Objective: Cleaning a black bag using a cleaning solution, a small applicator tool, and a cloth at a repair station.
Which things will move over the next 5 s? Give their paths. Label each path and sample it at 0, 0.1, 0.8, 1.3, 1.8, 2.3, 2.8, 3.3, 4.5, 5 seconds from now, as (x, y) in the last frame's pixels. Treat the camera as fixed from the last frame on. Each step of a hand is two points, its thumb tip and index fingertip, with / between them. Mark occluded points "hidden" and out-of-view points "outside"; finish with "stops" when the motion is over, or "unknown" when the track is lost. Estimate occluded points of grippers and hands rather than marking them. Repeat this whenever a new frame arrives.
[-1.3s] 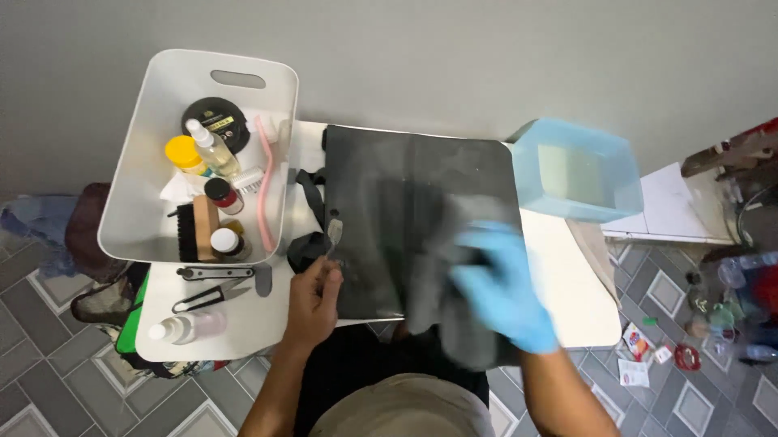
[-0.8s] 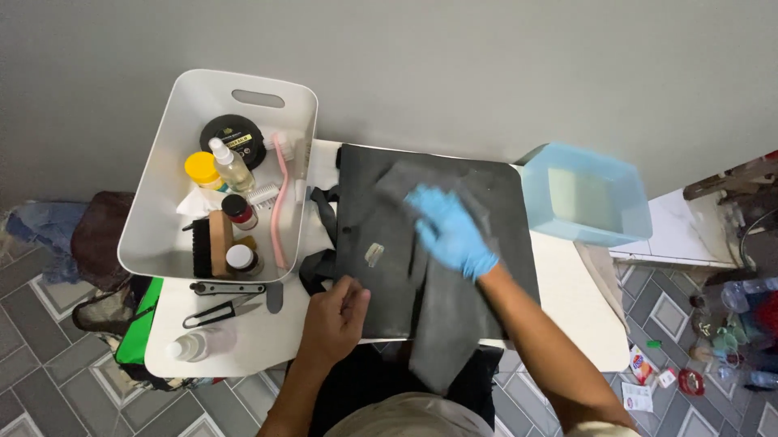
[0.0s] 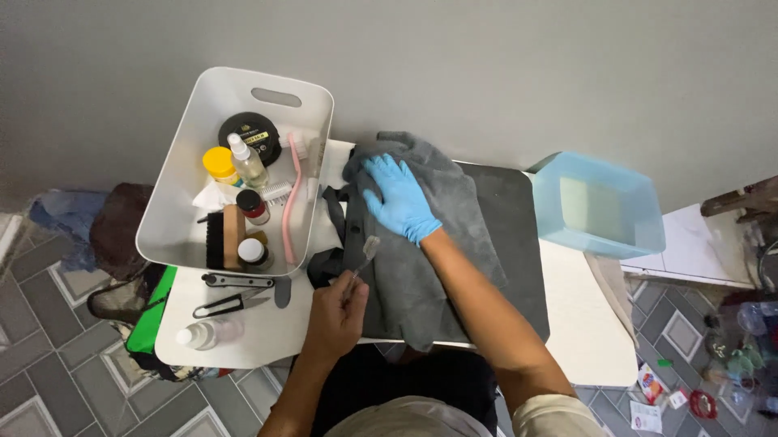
gray cloth: (428, 237) (425, 233) (487, 262) (446, 243) (425, 268) (505, 282) (427, 231) (422, 269) (475, 271) (549, 313)
right hand: (365, 192)/(364, 163) (363, 207)/(360, 173) (473, 229)/(479, 199) (399, 228)/(399, 191) (399, 331)/(373, 294) (473, 275)/(484, 239) (364, 211)/(358, 177) (380, 347)/(363, 315) (476, 250)/(483, 216) (530, 328)/(534, 293)

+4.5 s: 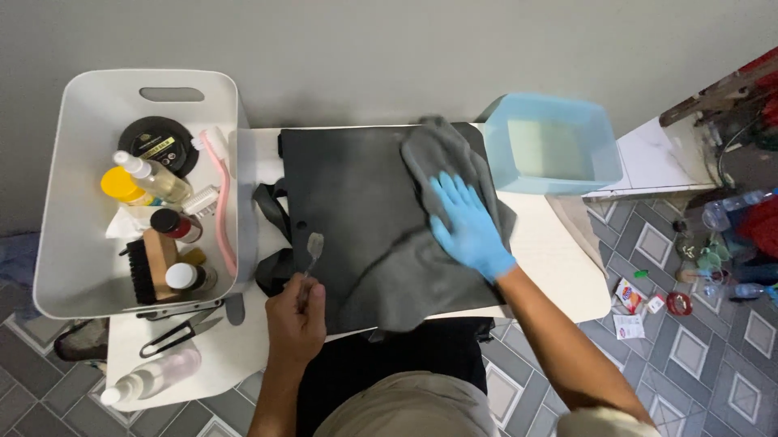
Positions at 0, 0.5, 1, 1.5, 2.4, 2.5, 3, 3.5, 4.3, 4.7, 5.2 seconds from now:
gray cloth: (435, 240) (516, 268) (378, 275) (373, 243) (400, 243) (394, 247) (390, 247) (410, 249) (397, 259) (521, 263) (586, 321)
small gray toothbrush: (310, 263) (299, 265) (300, 273) (300, 272) (302, 268) (306, 268) (311, 266) (376, 249) (387, 271) (386, 289) (391, 286)
left hand: (319, 287)/(314, 309) (309, 288)/(318, 301) (295, 290)/(316, 307) (293, 290)/(314, 305) (306, 290)/(314, 305) (308, 289)/(311, 311) (303, 288)/(318, 305) (365, 273)/(364, 284) (382, 295)/(384, 297) (374, 316)/(378, 316) (380, 310)/(389, 309)
right hand: (433, 218)/(433, 181) (500, 286)/(498, 251) (337, 264)/(310, 228) (329, 287)/(306, 249) (361, 273)/(329, 253) (359, 215)/(331, 191) (363, 287)/(325, 263) (453, 235)/(463, 202) (393, 237)/(386, 223) (572, 232)/(566, 206) (567, 280)/(570, 236)

